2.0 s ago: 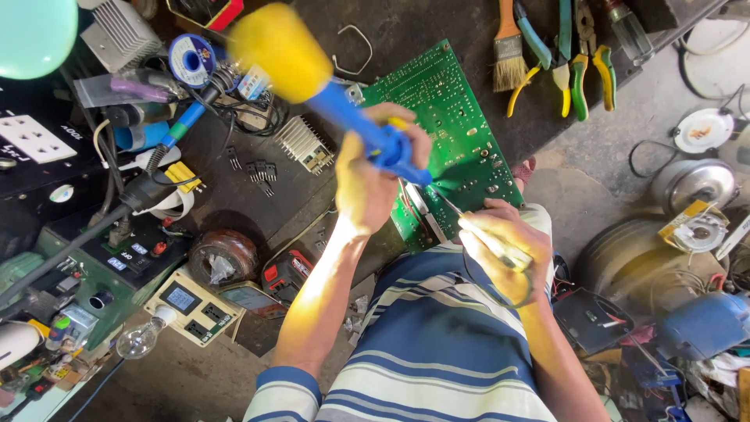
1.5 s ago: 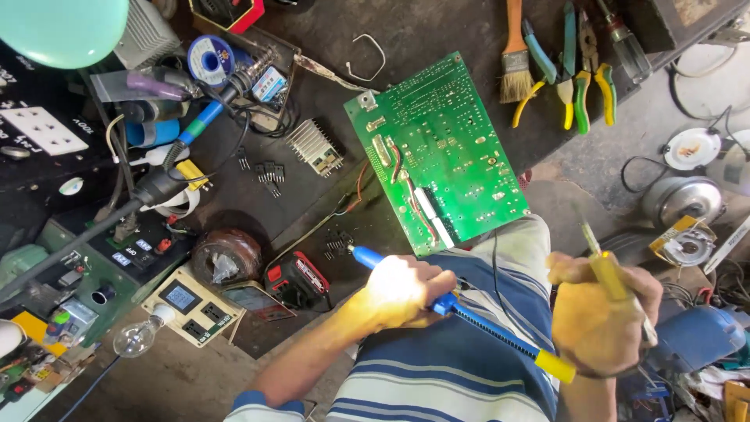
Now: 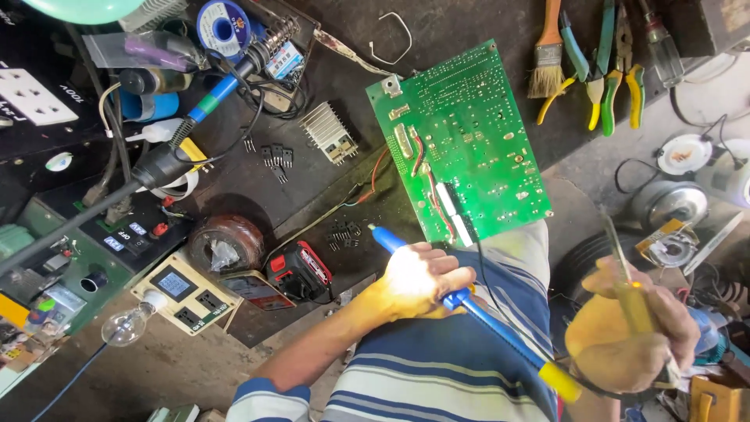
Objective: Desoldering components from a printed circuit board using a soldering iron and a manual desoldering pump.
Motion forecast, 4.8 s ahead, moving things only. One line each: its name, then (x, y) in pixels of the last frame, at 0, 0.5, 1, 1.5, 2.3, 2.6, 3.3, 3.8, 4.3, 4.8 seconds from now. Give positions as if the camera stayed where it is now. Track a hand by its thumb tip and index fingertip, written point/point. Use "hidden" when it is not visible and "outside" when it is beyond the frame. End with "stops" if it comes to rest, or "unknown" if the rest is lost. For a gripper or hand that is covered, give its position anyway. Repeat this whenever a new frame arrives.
blue and yellow desoldering pump: (462, 299) (420, 313) (361, 299) (366, 284) (413, 261) (430, 258) (448, 243) (443, 243) (441, 240) (446, 238)
yellow-handled soldering iron: (634, 307) (525, 252) (525, 250) (529, 247) (531, 246) stops
left hand: (482, 302)/(462, 281) (454, 312)/(456, 292) (392, 315)/(402, 270) (363, 326)/(397, 256) (405, 299)/(449, 214) (424, 303)/(465, 210) (452, 277)/(481, 201) (439, 288)/(479, 197) (444, 276)/(470, 191) (450, 274)/(476, 190)
right hand: (652, 348)/(655, 298) (505, 245)/(519, 236) (500, 244)/(515, 232) (498, 240)/(514, 226) (497, 238)/(511, 225) (500, 239)/(515, 226) (500, 237)/(516, 223) stops

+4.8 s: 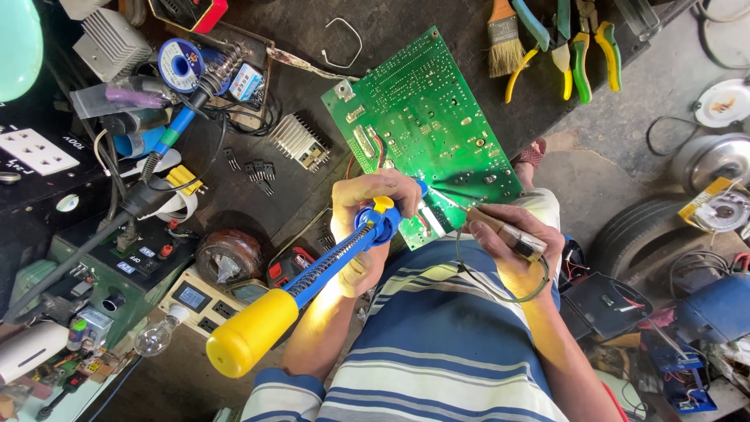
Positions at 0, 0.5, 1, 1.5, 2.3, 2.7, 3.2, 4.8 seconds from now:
left hand: (361, 273)/(393, 186) (357, 272)/(389, 184) (360, 269)/(399, 184) (364, 271)/(398, 182) (369, 283)/(403, 188) (364, 286)/(403, 194) (371, 267)/(400, 182) (355, 279)/(381, 219)

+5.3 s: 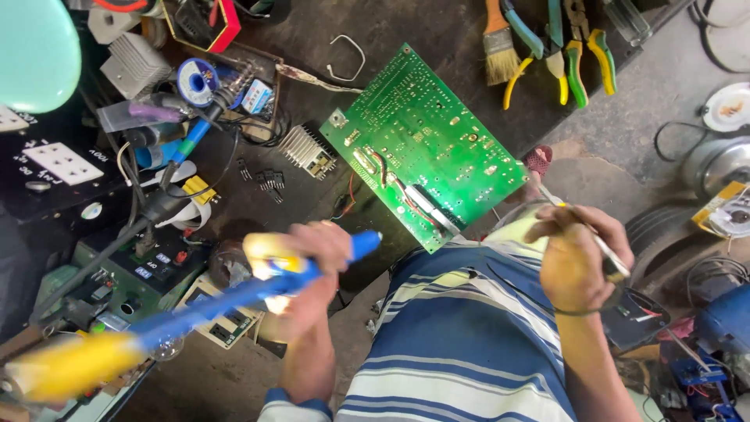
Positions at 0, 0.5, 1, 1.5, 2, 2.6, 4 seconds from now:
blue and yellow desoldering pump: (260, 287) (445, 299) (436, 313) (431, 302) (331, 297) (339, 325) (323, 312)
yellow-handled soldering iron: (586, 232) (534, 315) (493, 328) (467, 296) (521, 243) (511, 229) (509, 228)
left hand: (302, 293)/(319, 262) (450, 291)/(438, 281) (469, 325)/(437, 305) (460, 319)/(439, 294) (377, 310)/(373, 271) (369, 326)/(379, 307) (374, 318)/(356, 285)
right hand: (561, 225)/(570, 215) (530, 335)/(537, 301) (468, 333)/(477, 331) (455, 309)/(453, 288) (513, 249)/(513, 226) (480, 219)/(493, 215) (478, 218)/(493, 213)

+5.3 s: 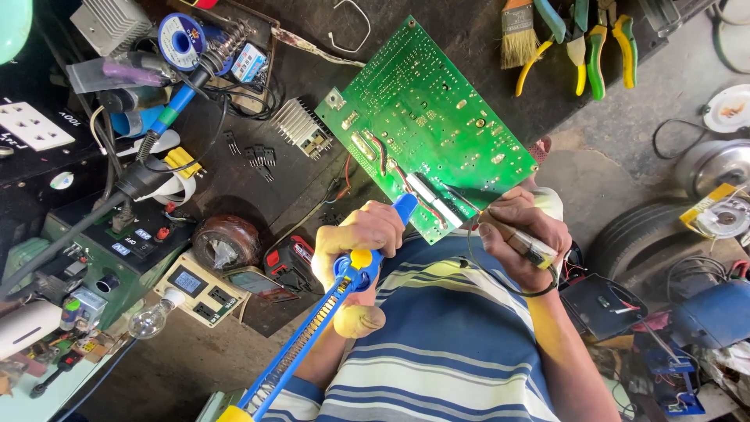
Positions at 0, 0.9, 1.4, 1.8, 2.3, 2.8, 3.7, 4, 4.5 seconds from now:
blue and yellow desoldering pump: (345, 285) (375, 250) (390, 249) (388, 245) (386, 237) (372, 236) (328, 306) (436, 296) (431, 300)
yellow-handled soldering iron: (511, 236) (511, 233) (510, 235) (509, 234) (510, 234) (512, 234) (614, 252) (551, 316) (486, 327)
left hand: (366, 316)/(388, 253) (376, 298)/(396, 210) (380, 306)/(410, 210) (382, 304)/(412, 207) (379, 276)/(407, 198) (370, 266)/(398, 207) (354, 267)/(357, 262) (455, 298)/(428, 278) (460, 314)/(429, 286)
right hand: (479, 224)/(493, 215) (483, 224)/(495, 214) (482, 223)/(496, 216) (483, 223)/(496, 216) (483, 221)/(497, 215) (484, 225)/(498, 220) (614, 249)/(618, 245) (559, 338)/(550, 302) (473, 345)/(483, 309)

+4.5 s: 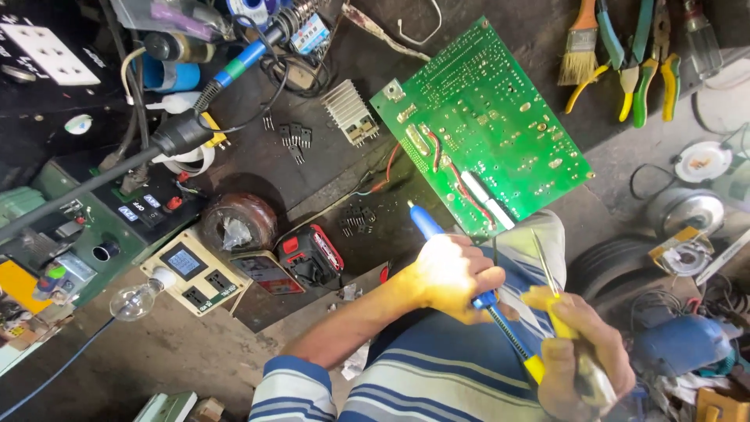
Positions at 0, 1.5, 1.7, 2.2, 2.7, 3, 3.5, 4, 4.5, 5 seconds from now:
blue and yellow desoldering pump: (483, 299) (469, 260) (472, 258) (474, 257) (475, 258) (474, 258) (476, 258) (409, 214) (381, 241) (465, 224)
yellow-handled soldering iron: (566, 326) (549, 248) (545, 245) (543, 247) (532, 246) (529, 245) (532, 247) (539, 255) stops
left hand: (516, 315)/(480, 285) (475, 263)/(479, 232) (475, 259)/(476, 232) (477, 260)/(477, 231) (478, 256)/(479, 230) (476, 256)/(478, 229) (476, 257)/(477, 231) (425, 240)/(424, 185) (380, 272)/(405, 200) (487, 226)/(507, 155)
right hand: (555, 343)/(558, 309) (524, 235)/(540, 225) (520, 233)/(537, 220) (511, 246)/(531, 223) (502, 263)/(525, 237) (502, 265)/(524, 235) (502, 264)/(526, 236) (516, 260)/(530, 238) (518, 251)/(524, 235) (510, 237)/(527, 231)

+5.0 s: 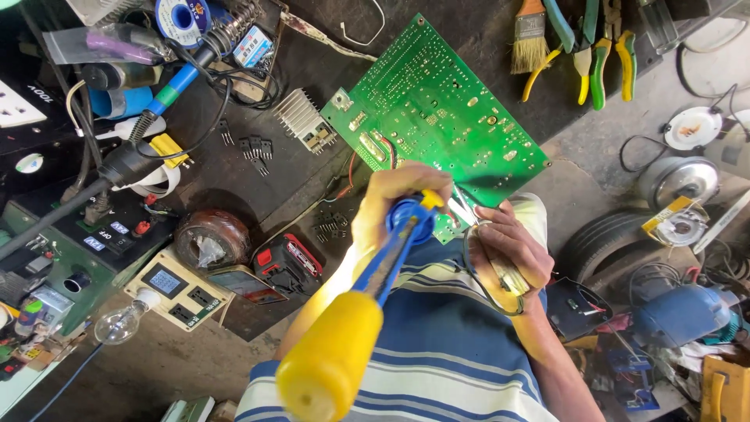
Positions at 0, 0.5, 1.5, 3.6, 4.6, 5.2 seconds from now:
blue and yellow desoldering pump: (393, 240) (427, 211) (425, 220) (398, 231) (372, 281) (277, 321)
yellow-handled soldering iron: (495, 256) (496, 254) (500, 253) (596, 257) (381, 249) (278, 288)
left hand: (406, 244)/(436, 164) (443, 228)/(480, 156) (433, 226)/(476, 172) (438, 237)/(424, 247) (407, 271)/(388, 270) (306, 307)/(304, 287)
right hand: (464, 238)/(478, 232) (467, 240)/(478, 237) (467, 248)/(479, 232) (597, 276)/(560, 268) (617, 54)/(612, 49) (458, 30)/(455, 32)

